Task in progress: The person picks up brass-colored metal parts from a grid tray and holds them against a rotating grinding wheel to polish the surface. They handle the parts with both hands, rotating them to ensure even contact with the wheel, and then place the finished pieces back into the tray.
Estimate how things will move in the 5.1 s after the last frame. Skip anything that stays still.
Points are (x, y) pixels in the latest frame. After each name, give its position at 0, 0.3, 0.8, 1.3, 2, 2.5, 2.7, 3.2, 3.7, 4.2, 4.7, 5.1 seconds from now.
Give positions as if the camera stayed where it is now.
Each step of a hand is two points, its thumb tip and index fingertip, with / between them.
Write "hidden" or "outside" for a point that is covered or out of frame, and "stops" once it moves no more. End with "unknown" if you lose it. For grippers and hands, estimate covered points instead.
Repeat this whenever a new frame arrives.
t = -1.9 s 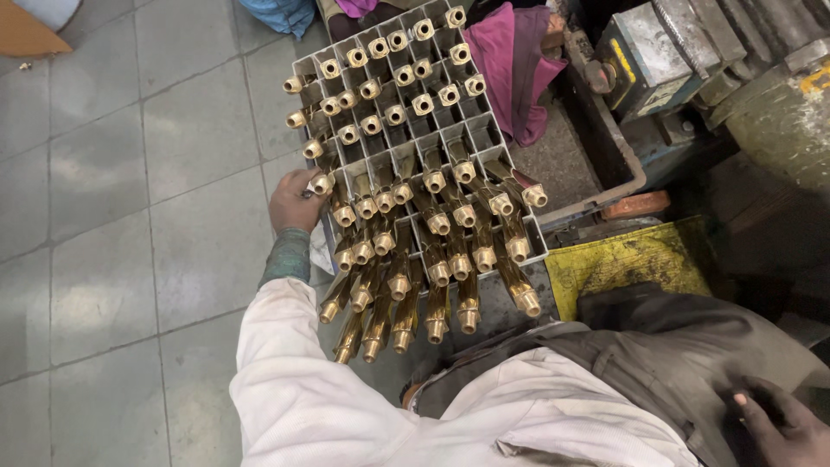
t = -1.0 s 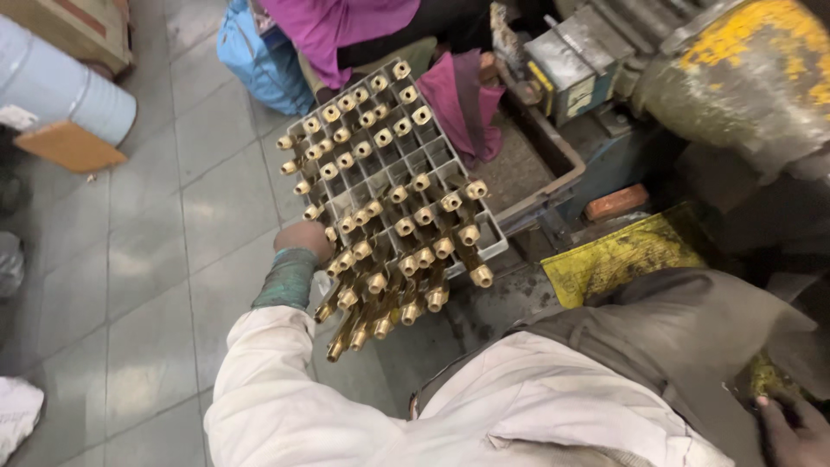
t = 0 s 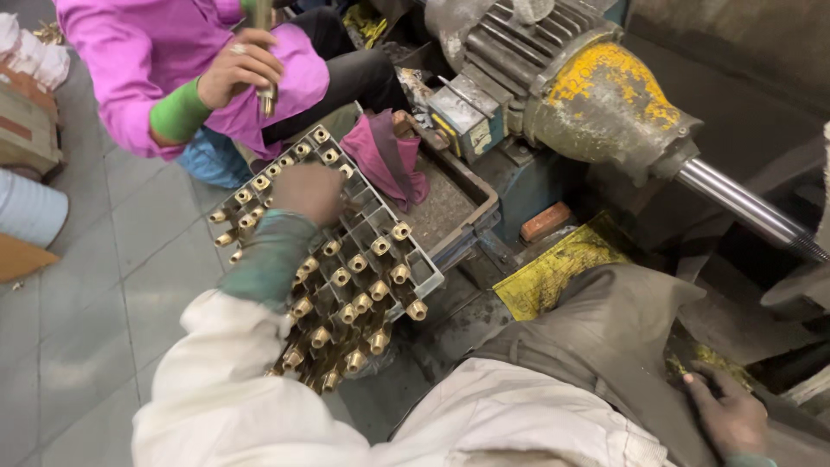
brass faucet spout: (345, 208) (560, 292) outside (736, 403) (785, 357) (775, 355) (772, 357) (768, 352) (765, 349) (747, 351) (757, 346) (757, 354)
dirty grey rag: hidden hidden hidden (665, 324) (711, 329) (700, 333) (700, 334) (700, 331) (701, 329) (690, 333) (697, 328) (700, 329)
left hand: (340, 204)/(334, 195) (537, 292)/(547, 269) (667, 337)/(656, 311) (667, 302)/(697, 304) (735, 313)/(746, 325) (714, 313)/(718, 323) (714, 314)/(716, 319) (716, 312)/(723, 321) (716, 309)/(723, 316) (706, 314)/(714, 317) (710, 310)/(720, 315) (713, 313)/(722, 317)
right hand: (686, 377)/(701, 366) (640, 372)/(657, 306) outside/(744, 460) (729, 448)/(779, 413) (821, 394)/outside (797, 379)/(819, 356) (785, 377)/(807, 359) (791, 367)/(812, 356) (776, 364)/(793, 379) (772, 361)/(771, 383) (771, 370)/(793, 350) (762, 372)/(770, 361)

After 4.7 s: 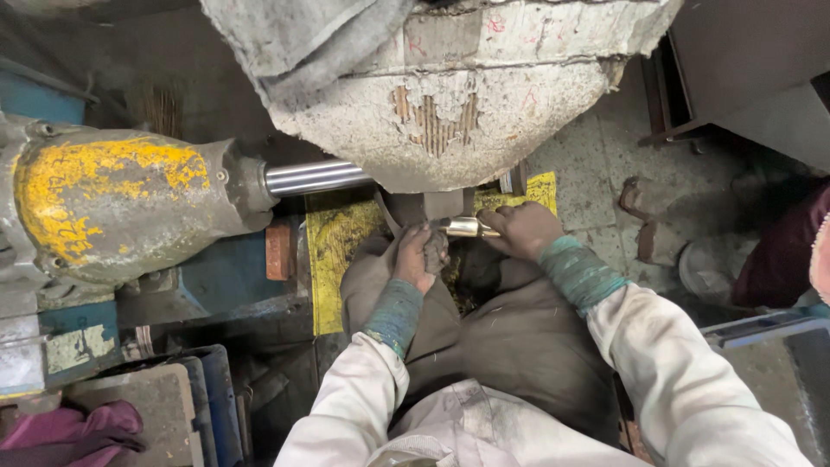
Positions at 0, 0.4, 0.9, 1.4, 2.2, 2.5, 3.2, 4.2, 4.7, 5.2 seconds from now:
brass faucet spout: (468, 227) (474, 231) (469, 225) (469, 234) (527, 355) (452, 422) outside outside hidden hidden
dirty grey rag: (436, 250) (437, 248) (436, 250) (435, 253) (480, 402) outside hidden hidden hidden hidden
left hand: (427, 230)/(434, 225) (430, 230)/(436, 224) (428, 232)/(433, 227) (426, 236)/(432, 230) (500, 373)/(494, 333) (500, 458)/(489, 432) outside outside outside outside
right hand: (488, 240)/(482, 213) (487, 247)/(482, 227) (479, 239)/(494, 229) (475, 228)/(495, 247) (538, 388)/(542, 350) (491, 419)/(484, 416) (368, 428)/(352, 401) (430, 329)/(423, 308) (458, 320)/(460, 301) (467, 324)/(466, 299)

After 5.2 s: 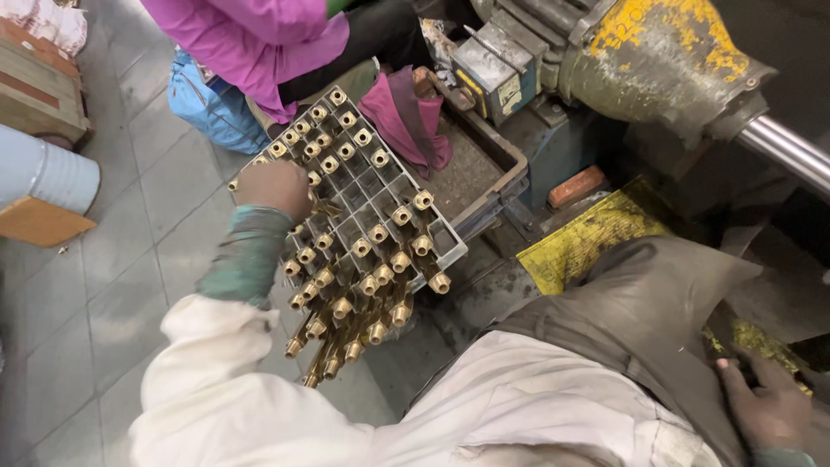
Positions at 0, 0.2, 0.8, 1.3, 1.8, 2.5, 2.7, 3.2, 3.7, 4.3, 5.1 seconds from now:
brass faucet spout: (320, 206) (398, 178) (812, 399) outside (815, 385) (821, 305) (815, 305) (811, 324) (813, 323) (807, 317) (798, 320)
dirty grey rag: hidden hidden hidden (708, 278) (736, 326) (728, 287) (728, 290) (728, 297) stops
left hand: (305, 198)/(294, 191) (380, 185)/(382, 164) (751, 231)/(737, 207) (725, 261)/(752, 258) (779, 318)/(798, 334) (757, 270)/(764, 287) (755, 273)/(755, 279) (752, 283)/(754, 290) (754, 281)/(754, 284) stops
right hand: (719, 363)/(742, 351) (698, 340)/(721, 316) (795, 448)/(816, 419) outside (815, 435)/outside outside outside (819, 343)/outside outside (826, 339)/outside (803, 348)/outside

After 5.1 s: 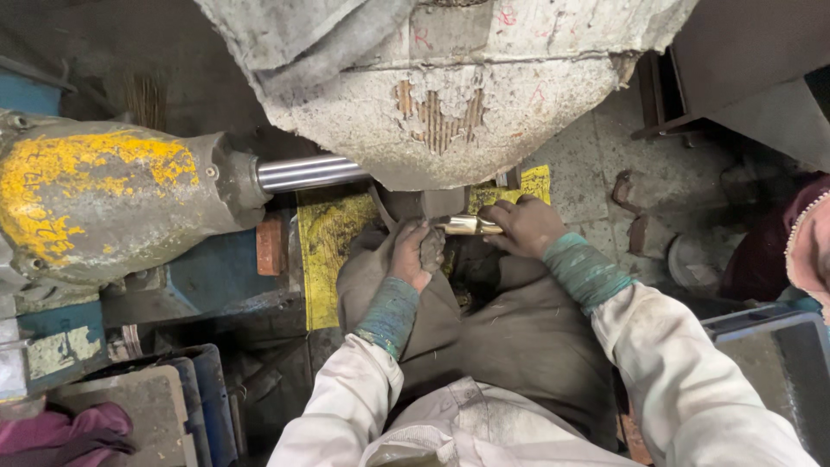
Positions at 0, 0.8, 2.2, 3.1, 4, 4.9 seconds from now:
brass faucet spout: (469, 226) (470, 224) (525, 341) (475, 255) (461, 232) (568, 360)
dirty grey rag: (432, 249) (435, 248) (455, 315) (436, 277) (430, 256) (459, 335)
left hand: (426, 223)/(430, 225) (430, 224)/(437, 225) (463, 284)/(481, 279) (434, 249)/(441, 246) (424, 231)/(428, 233) (447, 314)/(466, 309)
right hand: (489, 241)/(485, 212) (486, 237)/(485, 213) (536, 351)/(521, 358) (490, 271)/(489, 235) (484, 243)/(477, 235) (562, 393)/(592, 363)

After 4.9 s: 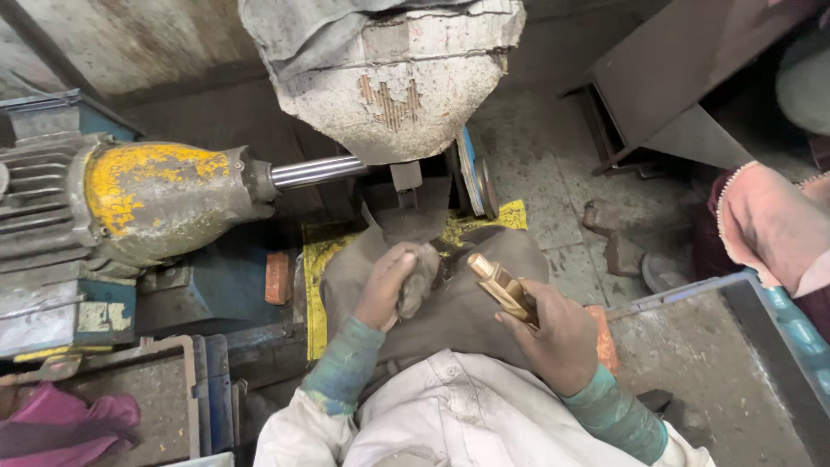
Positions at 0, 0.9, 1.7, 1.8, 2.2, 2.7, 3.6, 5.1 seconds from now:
brass faucet spout: (503, 289) (350, 389) outside outside outside outside stops
brass faucet spout: hidden outside outside outside outside outside hidden (422, 287)
left hand: (408, 257)/(426, 259) outside/(315, 424) outside outside outside outside outside (350, 328)/(341, 314)
right hand: (500, 319)/(519, 286) (393, 393)/(359, 361) (319, 380)/(298, 356) (330, 372)/(309, 350) (366, 345)/(352, 325) (391, 331)/(380, 308) (431, 297)/(429, 286) (454, 319)/(444, 289)

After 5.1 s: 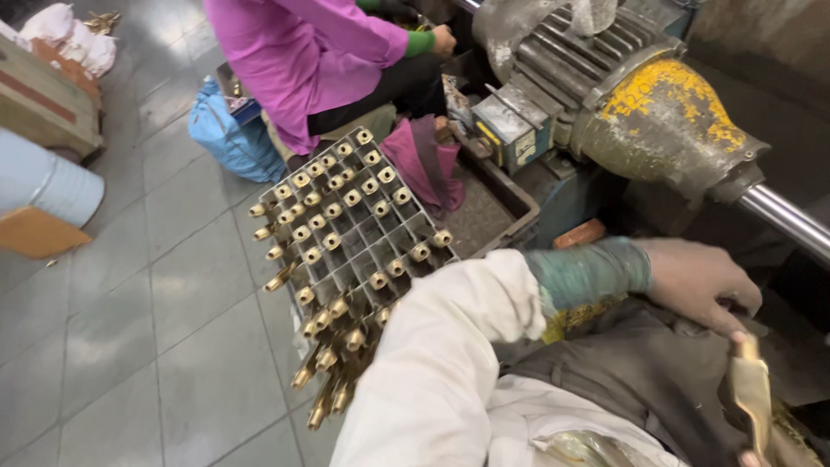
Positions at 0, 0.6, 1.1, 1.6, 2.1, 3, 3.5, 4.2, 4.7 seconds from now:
brass faucet spout: (751, 393) (807, 465) (789, 465) (788, 466) (767, 463) (517, 192) (480, 190) (470, 182) (469, 177)
dirty grey rag: hidden (711, 346) (827, 395) (816, 403) (743, 366) (515, 274) (508, 243) (496, 228) (493, 225)
left hand: (739, 343)/(726, 324) (730, 338)/(734, 345) outside outside (829, 369)/(829, 395) (503, 238)/(523, 233) (484, 216)/(495, 216) (473, 205)/(485, 205) (473, 203)/(484, 203)
right hand: (738, 449)/(756, 421) outside outside outside outside (715, 301)/(716, 262) (711, 337)/(702, 306) (727, 354)/(722, 324) (731, 359)/(722, 329)

